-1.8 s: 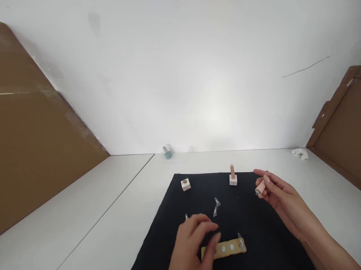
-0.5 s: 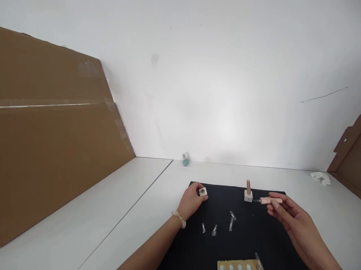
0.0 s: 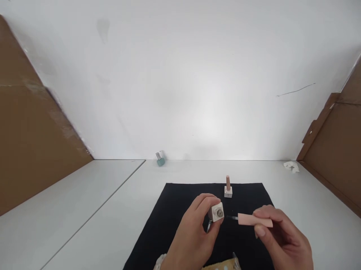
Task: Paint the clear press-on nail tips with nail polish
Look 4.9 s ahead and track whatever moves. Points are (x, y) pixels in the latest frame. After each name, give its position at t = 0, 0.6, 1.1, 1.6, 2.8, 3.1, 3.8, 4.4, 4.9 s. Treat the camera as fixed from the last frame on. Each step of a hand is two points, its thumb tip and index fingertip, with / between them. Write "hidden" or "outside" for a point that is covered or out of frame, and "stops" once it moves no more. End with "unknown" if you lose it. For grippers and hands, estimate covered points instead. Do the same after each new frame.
pink nail polish brush cap: (253, 221) (242, 220) (240, 217) (240, 219) (247, 203) (249, 202) (249, 200) (250, 203) (249, 203)
open square white nail polish bottle: (217, 212) (215, 214) (217, 214) (220, 221) (177, 186) stops
left hand: (215, 215)/(223, 207) (215, 218)/(222, 209) (215, 220)/(222, 199) (225, 232)/(225, 217) (181, 183)/(178, 182) (178, 186)/(175, 181) (210, 239)/(209, 230) (208, 238)/(210, 226) (206, 240)/(211, 235)
right hand: (257, 221)/(255, 217) (243, 223)/(243, 222) (242, 219)/(240, 217) (239, 217)/(238, 218) (252, 196)/(246, 200) (251, 195)/(246, 199) (251, 194)/(245, 199) stops

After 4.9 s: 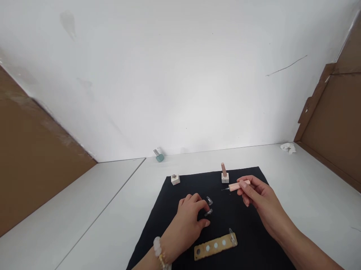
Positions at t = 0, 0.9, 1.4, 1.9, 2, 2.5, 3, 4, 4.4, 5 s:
pink nail polish brush cap: (239, 185) (238, 185) (238, 185) (238, 186) (238, 185) (238, 185) (239, 189) (233, 193) (230, 200) (230, 199)
clear nail tip on a small stand: (209, 200) (209, 200) (210, 200) (211, 199) (211, 199) (215, 196) (212, 202) hidden hidden (215, 217)
clear nail tip on a small stand: (208, 213) (202, 213) hidden hidden hidden (199, 211) stops
left hand: (204, 221)/(209, 216) (201, 218)/(206, 214) (208, 206)/(210, 202) (205, 205)/(211, 202) (206, 205)/(211, 201) (214, 198)/(213, 198) (210, 205)/(210, 208) unknown
right hand: (239, 178)/(236, 184) (239, 178)/(236, 185) (238, 179)/(236, 185) (238, 179)/(235, 184) (238, 179)/(235, 184) (238, 178)/(234, 184) (241, 183)/(238, 186) (231, 193)/(233, 199) (228, 194)/(231, 202) (228, 198)/(230, 205)

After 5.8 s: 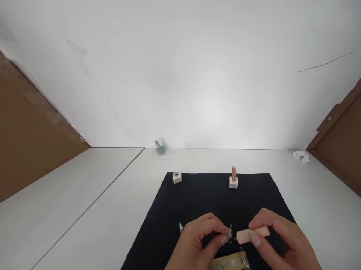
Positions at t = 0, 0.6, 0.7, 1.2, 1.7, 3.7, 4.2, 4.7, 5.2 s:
pink nail polish brush cap: (252, 235) (258, 205) (251, 210) (249, 206) (251, 212) hidden (256, 215) (251, 237) (264, 203)
clear nail tip on a small stand: (231, 233) (233, 238) (234, 237) (236, 240) (236, 239) (231, 229) (230, 230) (232, 231) (233, 235)
left hand: (223, 235)/(231, 243) (235, 243)/(235, 246) (237, 239)/(237, 242) (231, 243)/(239, 250) (230, 241)/(235, 251) (226, 233)/(229, 240) (226, 231)/(232, 241) (223, 232)/(231, 245) (225, 234)/(234, 242)
right hand: (251, 223)/(252, 230) (259, 201)/(256, 202) (253, 206)/(248, 209) (250, 201)/(248, 211) (255, 206)/(251, 213) unknown

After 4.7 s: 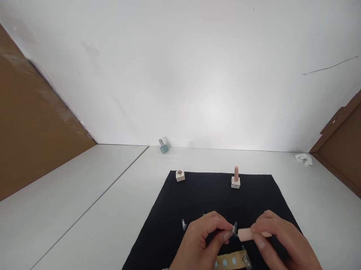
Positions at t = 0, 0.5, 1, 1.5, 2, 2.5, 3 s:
pink nail polish brush cap: (253, 234) (266, 203) hidden hidden hidden hidden hidden
clear nail tip on a small stand: (234, 229) (235, 233) (232, 225) (237, 233) (236, 235) (236, 240) (237, 240)
left hand: (225, 230)/(233, 243) (228, 232)/(236, 240) (236, 225)/(234, 234) (242, 229)/(242, 243) (240, 232)/(239, 246) (235, 238)/(240, 249) (235, 238)/(241, 251)
right hand: (259, 227)/(258, 235) (268, 205)/(263, 204) (255, 220)/(245, 210) (249, 230)/(240, 232) (253, 230)/(241, 224) (244, 234)/(238, 237) (245, 234)/(238, 239)

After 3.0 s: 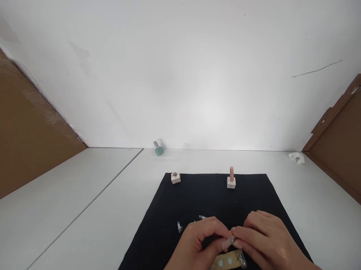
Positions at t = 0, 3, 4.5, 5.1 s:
pink nail polish brush cap: hidden (251, 203) (257, 198) (272, 188)
clear nail tip on a small stand: (232, 239) (232, 263) hidden hidden
clear nail tip on a small stand: (202, 218) (202, 218) (225, 221) (213, 204)
left hand: (230, 238)/(236, 250) (183, 238)/(185, 227) (232, 224)/(221, 220) (218, 205)/(215, 207)
right hand: (240, 234)/(233, 238) (251, 203)/(251, 203) (260, 193)/(256, 193) (277, 187)/(273, 180)

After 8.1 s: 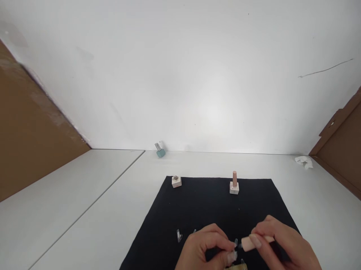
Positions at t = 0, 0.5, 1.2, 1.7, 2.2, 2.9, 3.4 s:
pink nail polish brush cap: (256, 241) (255, 243) (254, 247) (258, 242) (262, 217) (264, 208) (264, 207)
clear nail tip on a small stand: hidden hidden (236, 250) (237, 254) (235, 250) (214, 213) (209, 218)

